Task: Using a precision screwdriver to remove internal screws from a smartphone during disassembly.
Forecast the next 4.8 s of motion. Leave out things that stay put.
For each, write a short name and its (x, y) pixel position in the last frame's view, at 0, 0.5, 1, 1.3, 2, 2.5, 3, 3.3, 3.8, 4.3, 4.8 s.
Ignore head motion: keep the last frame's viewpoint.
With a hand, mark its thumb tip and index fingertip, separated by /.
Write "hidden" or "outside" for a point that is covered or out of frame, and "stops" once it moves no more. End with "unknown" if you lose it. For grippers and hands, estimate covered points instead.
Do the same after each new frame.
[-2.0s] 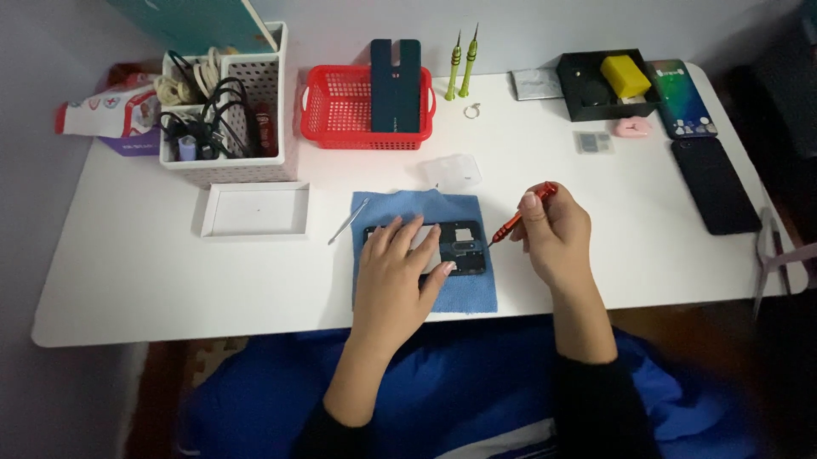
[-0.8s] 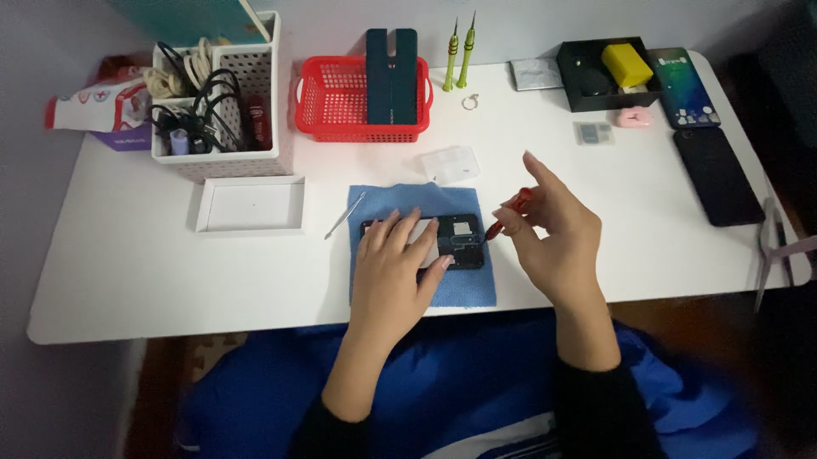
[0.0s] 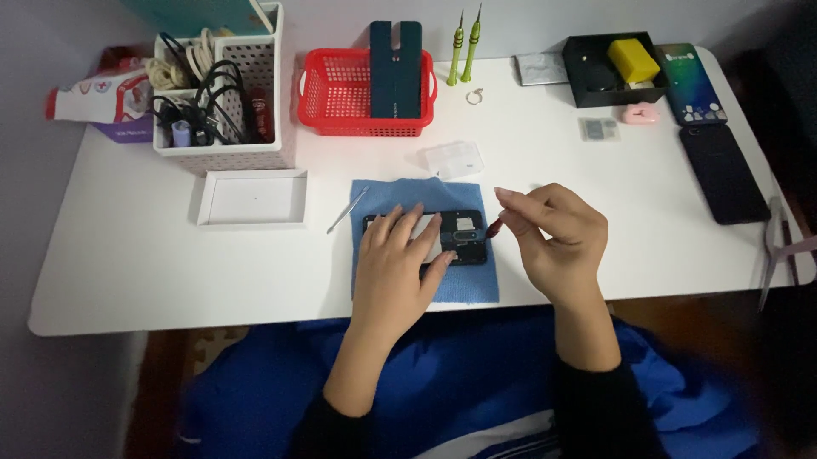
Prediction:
right hand: (502, 208)/(496, 193) (497, 212)/(497, 195) (497, 212)/(498, 193) (501, 203)/(491, 183) (489, 210)/(495, 185) (487, 214)/(491, 190) (485, 220)/(485, 198) (504, 209)/(488, 203) (504, 203)/(503, 192) (496, 202)/(504, 195) (481, 214)/(490, 194)

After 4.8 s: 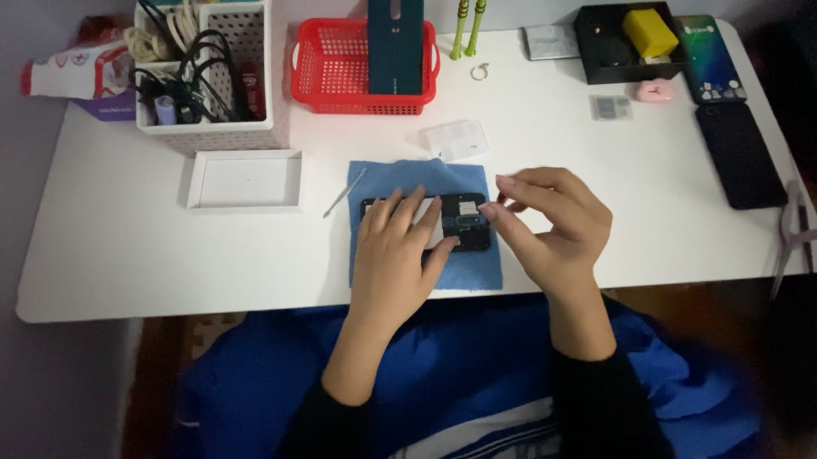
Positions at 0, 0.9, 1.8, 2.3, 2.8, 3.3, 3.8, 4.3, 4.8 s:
right hand: (486, 199)/(496, 178) (516, 182)/(510, 168) (502, 189)/(492, 173) (498, 193)/(491, 171) (500, 188)/(503, 168) (498, 188)/(506, 170) (501, 188)/(503, 174) (493, 192)/(497, 173) (502, 189)/(505, 170)

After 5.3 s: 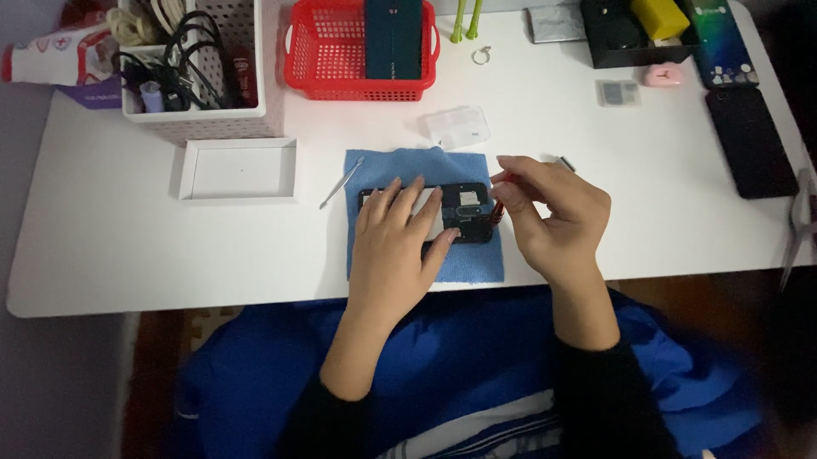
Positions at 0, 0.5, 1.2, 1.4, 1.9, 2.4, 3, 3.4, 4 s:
right hand: (498, 183)/(500, 160) (487, 191)/(493, 173) (482, 210)/(497, 185) (495, 202)/(500, 194) (495, 203)/(510, 188) (483, 211)/(502, 182) (481, 203)/(496, 176) (482, 211)/(490, 189) (482, 210)/(495, 193)

